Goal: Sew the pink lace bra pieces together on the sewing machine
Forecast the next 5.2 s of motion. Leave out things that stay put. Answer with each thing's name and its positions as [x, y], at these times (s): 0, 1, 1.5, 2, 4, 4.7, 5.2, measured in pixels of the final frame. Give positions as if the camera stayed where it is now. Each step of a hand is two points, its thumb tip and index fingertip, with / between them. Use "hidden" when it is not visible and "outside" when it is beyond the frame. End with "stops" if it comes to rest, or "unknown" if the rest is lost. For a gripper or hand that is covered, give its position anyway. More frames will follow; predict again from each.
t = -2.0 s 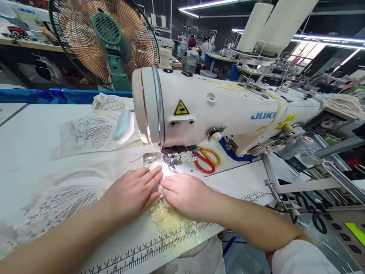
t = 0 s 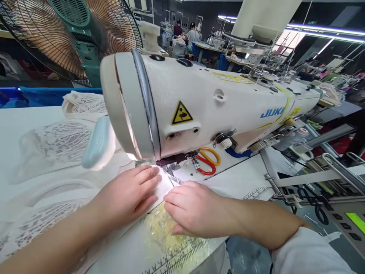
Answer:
pale pink lace bra: [57, 213] [60, 210] [61, 210] [58, 210] [65, 200] [3, 217] outside
left hand: [156, 194]/[161, 180] [159, 192]/[162, 177] [158, 193]/[161, 177] [157, 192]/[161, 178] [108, 227]/[112, 222] outside/[83, 246] unknown
right hand: [169, 239]/[173, 213] [168, 234]/[167, 203] [169, 234]/[168, 204] [170, 232]/[169, 204] [166, 223]/[167, 199] outside [222, 225]/[216, 220]

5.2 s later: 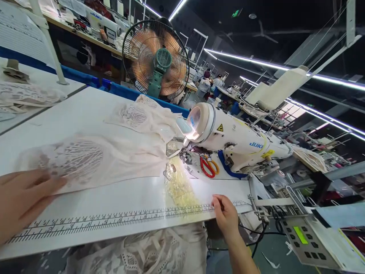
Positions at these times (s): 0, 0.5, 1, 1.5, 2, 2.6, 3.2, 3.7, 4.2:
pale pink lace bra: [120, 147] [110, 156] [97, 166] [115, 157] [129, 153] [131, 156] [123, 161] [128, 164] [132, 167]
thin white fabric strip: hidden hidden hidden hidden hidden hidden [193, 170] [189, 170] [198, 178]
right hand: [215, 200]/[209, 201] [213, 197]/[207, 200] [181, 174]/[177, 174] [174, 158]/[170, 157] [174, 156]/[171, 156] [173, 162]/[169, 159] [199, 176]/[198, 172] [193, 176]/[195, 178] [213, 185]/[212, 191]

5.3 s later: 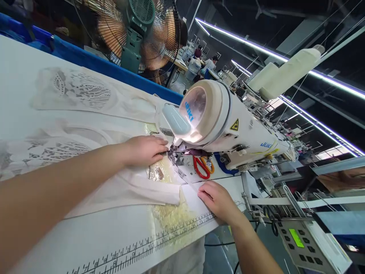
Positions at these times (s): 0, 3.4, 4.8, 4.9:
pale pink lace bra: [77, 160] [99, 181] stops
thin white fabric strip: [187, 181] [202, 193] stops
left hand: [162, 157]/[168, 151] outside outside unknown
right hand: [200, 192]/[199, 197] outside [199, 271]/outside [200, 271]/[198, 272]

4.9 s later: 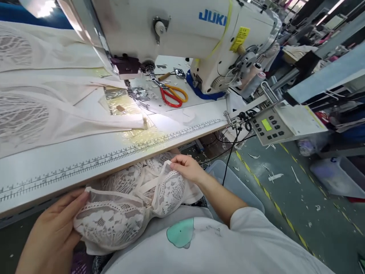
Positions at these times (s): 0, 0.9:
pale pink lace bra: [140, 204] [137, 216]
right hand: [168, 166]/[171, 168] [169, 168]/[178, 172]

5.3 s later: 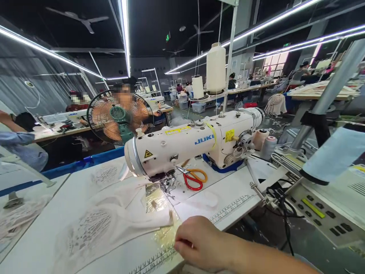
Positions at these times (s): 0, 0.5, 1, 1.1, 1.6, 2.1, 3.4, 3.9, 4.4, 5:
metal bobbin case: hidden [155, 208] [152, 206] [150, 203] [151, 205] [138, 195] [140, 198] stops
small metal bobbin: hidden hidden hidden hidden hidden hidden [175, 143] [192, 102] [198, 109] [200, 114]
right hand: [175, 248]/[181, 252] [158, 191]/[139, 212] [151, 200]/[148, 206] [147, 198]/[147, 207] [147, 194]/[147, 205] [143, 206]/[145, 213] [173, 157]/[169, 140] [196, 115]/[195, 112] [214, 94]/[212, 98] [213, 96]/[217, 98]

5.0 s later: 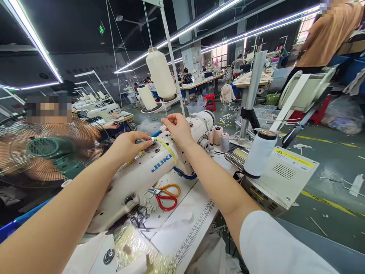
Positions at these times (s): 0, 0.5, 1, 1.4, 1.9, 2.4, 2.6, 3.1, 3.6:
left hand: [153, 142]/[152, 141] [152, 144]/[152, 139] [146, 200]/[158, 179] [144, 153]/[146, 154] [139, 154]/[140, 158] [139, 155]/[144, 156] [139, 156]/[141, 160] stops
right hand: [160, 119]/[166, 119] [162, 118]/[169, 119] [122, 222]/[139, 188] [154, 143]/[160, 144] [163, 140]/[168, 141] [146, 148]/[147, 145] [162, 141]/[165, 142] [158, 142]/[161, 142] [155, 140]/[157, 139]

